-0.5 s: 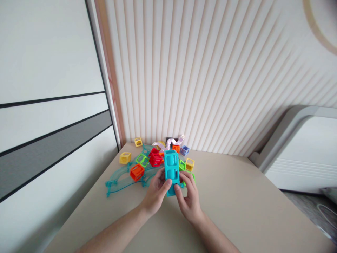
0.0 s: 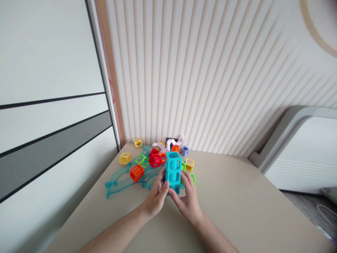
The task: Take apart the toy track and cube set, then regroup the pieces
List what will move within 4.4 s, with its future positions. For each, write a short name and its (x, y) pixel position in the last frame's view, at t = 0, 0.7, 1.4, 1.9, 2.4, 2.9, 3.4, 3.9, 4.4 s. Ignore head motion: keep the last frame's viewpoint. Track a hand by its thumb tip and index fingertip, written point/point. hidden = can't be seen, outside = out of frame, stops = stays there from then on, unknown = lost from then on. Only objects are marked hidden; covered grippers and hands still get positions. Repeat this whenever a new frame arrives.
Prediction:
teal cube tower: (173, 172) (190, 169) (236, 155) (242, 152) (238, 149) stops
left hand: (168, 181)/(171, 165) (169, 187)/(173, 174) (186, 222)/(201, 223) (188, 221)/(192, 223) (186, 222)/(190, 223) (186, 217)/(190, 218) (171, 189)/(179, 185) (170, 193)/(176, 181) (165, 189)/(175, 182)
right hand: (169, 188)/(174, 171) (181, 181)/(188, 169) (229, 159)/(236, 158) (234, 156)/(242, 156) (231, 154)/(240, 154) (231, 153)/(242, 154) (227, 159)/(231, 158) (184, 180)/(183, 170) (188, 175)/(184, 171)

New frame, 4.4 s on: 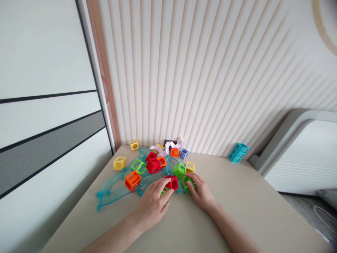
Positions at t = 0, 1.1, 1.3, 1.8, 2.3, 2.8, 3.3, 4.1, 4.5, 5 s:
green cube: (189, 183) (179, 197) (174, 199) (168, 201) (174, 208) (174, 206) (171, 202) (171, 195) (175, 203) (173, 202)
green cube: (180, 170) (180, 170) (180, 170) (180, 170) (180, 171) (185, 174) (189, 176) (191, 178) (187, 181) (185, 187)
left hand: (164, 198)/(175, 191) (169, 202)/(177, 188) (166, 199)/(175, 190) (168, 201)/(171, 192) (170, 209)/(177, 200) (171, 207)/(177, 194) (171, 203)/(175, 188) (167, 195)/(172, 184) (166, 200)/(178, 193) (168, 196)/(168, 194)
right hand: (188, 182)/(183, 176) (183, 195)/(180, 183) (184, 200)/(175, 186) (185, 180)/(182, 169) (183, 177)/(183, 177) (188, 174)/(189, 179) (191, 173)/(190, 178) (195, 175)/(190, 171) (190, 184)/(186, 173) (188, 189)/(185, 187)

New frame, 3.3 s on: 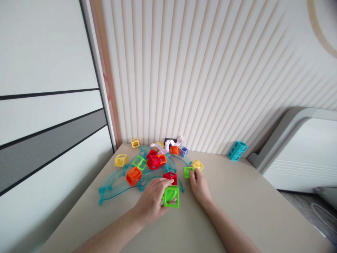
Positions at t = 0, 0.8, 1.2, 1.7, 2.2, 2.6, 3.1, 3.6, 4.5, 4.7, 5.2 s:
green cube: (171, 197) (171, 191) (176, 198) (173, 197) (172, 190) (170, 194) (172, 193) (174, 188) (168, 188) (169, 186) (165, 189)
green cube: (189, 172) (191, 174) (187, 176) (185, 181) (185, 178) (183, 183) (185, 180) (187, 178) (182, 185) (182, 185) (179, 189)
left hand: (171, 197)/(175, 183) (167, 190)/(172, 179) (166, 195)/(178, 187) (168, 190)/(169, 189) (168, 181)/(168, 178) (168, 180)/(166, 177) (166, 179)/(167, 178) (172, 193)/(175, 174) (163, 177)/(171, 176) (168, 190)/(173, 175) (175, 199)/(170, 181)
right hand: (191, 170)/(190, 175) (195, 171)/(190, 168) (190, 179)/(186, 169) (188, 183)/(185, 183) (187, 183)/(184, 177) (188, 186)/(185, 179) (189, 183)/(185, 177) (190, 180)/(187, 176) (188, 190)/(181, 181) (188, 190)/(182, 181) (186, 200)/(179, 180)

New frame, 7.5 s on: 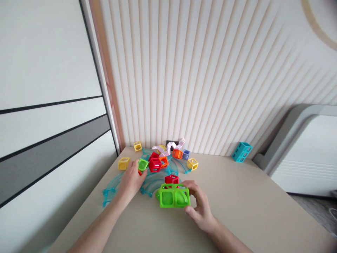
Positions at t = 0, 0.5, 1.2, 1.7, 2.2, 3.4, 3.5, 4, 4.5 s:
green cube: (167, 196) (167, 197) (166, 198) (165, 198) (175, 182) (179, 172) (180, 170) (180, 168) (176, 170)
green cube: (182, 196) (181, 197) (180, 197) (179, 197) (188, 185) (192, 179) (193, 178) (190, 180) (186, 184)
green cube: (143, 165) (143, 164) (142, 162) (141, 160) (144, 157) (162, 183) (163, 182) (170, 196) (171, 195)
left hand: (143, 168)/(140, 161) (145, 166)/(141, 158) (146, 163)/(140, 155) (145, 162)/(138, 154) (142, 163)/(140, 153) (162, 186)/(162, 172) (162, 187)/(163, 173) (161, 196)/(175, 182) (164, 195)/(175, 180)
right hand: (187, 209)/(183, 187) (185, 208)/(181, 187) (184, 207)/(179, 187) (183, 208)/(179, 188) (190, 191)/(190, 177) (192, 183)/(195, 174) (192, 183)/(195, 174) (186, 185)/(191, 181) (182, 190)/(188, 184)

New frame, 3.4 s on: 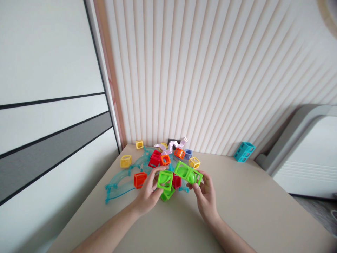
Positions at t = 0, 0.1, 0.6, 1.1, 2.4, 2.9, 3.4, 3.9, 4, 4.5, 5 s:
green cube: (182, 170) (183, 169) (183, 166) (179, 169) (181, 170) (182, 169) (193, 164) (187, 167) stops
green cube: (195, 178) (196, 177) (193, 179) (189, 183) (190, 184) (191, 183) (201, 175) (196, 178) stops
green cube: (165, 181) (166, 181) (173, 194) (174, 193) (177, 192) (178, 190) (190, 182) (186, 186) stops
green cube: (167, 195) (167, 195) (167, 195) (167, 195) (167, 195) (167, 195) (168, 191) (168, 190) (168, 190) (169, 192) (166, 186)
left hand: (164, 184)/(165, 170) (165, 185)/(166, 171) (163, 193)/(178, 180) (166, 193)/(178, 178) (171, 189)/(178, 179) (169, 187)/(176, 175) (172, 203)/(171, 182) (165, 195)/(173, 180) (165, 195)/(173, 180) (165, 197)/(174, 179) (162, 190)/(170, 177)
right hand: (195, 182)/(198, 173) (195, 181)/(198, 173) (189, 183)/(194, 179) (185, 188)/(191, 183) (187, 187)/(188, 175) (188, 185)/(192, 170) (197, 175)/(198, 168) (193, 179)/(193, 171) stops

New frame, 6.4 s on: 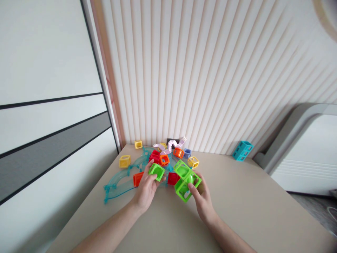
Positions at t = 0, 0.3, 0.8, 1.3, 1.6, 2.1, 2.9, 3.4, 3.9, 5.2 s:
green cube: (182, 169) (181, 170) (181, 170) (180, 171) (181, 170) (180, 170) (179, 172) (178, 172) (179, 171) (174, 173)
green cube: (194, 180) (193, 181) (193, 181) (193, 182) (193, 181) (193, 181) (191, 183) (190, 183) (190, 181) (184, 184)
green cube: (184, 190) (183, 191) (183, 193) (183, 193) (183, 193) (183, 192) (183, 194) (182, 194) (182, 192) (174, 197)
green cube: (156, 172) (161, 173) (162, 177) (160, 176) (161, 175) (167, 181) (171, 184) (171, 184) (171, 182) (166, 183)
left hand: (157, 172)/(156, 159) (160, 171)/(163, 166) (166, 179)/(163, 175) (165, 182)/(162, 174) (159, 173)/(162, 171) (166, 179)/(164, 187) (168, 181)/(167, 178) (169, 181)/(169, 173) (174, 193)/(171, 171) (174, 195)/(167, 168)
right hand: (190, 182)/(190, 173) (189, 183)/(190, 173) (189, 183)/(189, 174) (189, 184)/(189, 174) (189, 184)/(189, 174) (189, 183)/(190, 174) (187, 185)/(189, 175) (188, 185)/(188, 175) (187, 183)/(188, 174) (185, 189)/(182, 173)

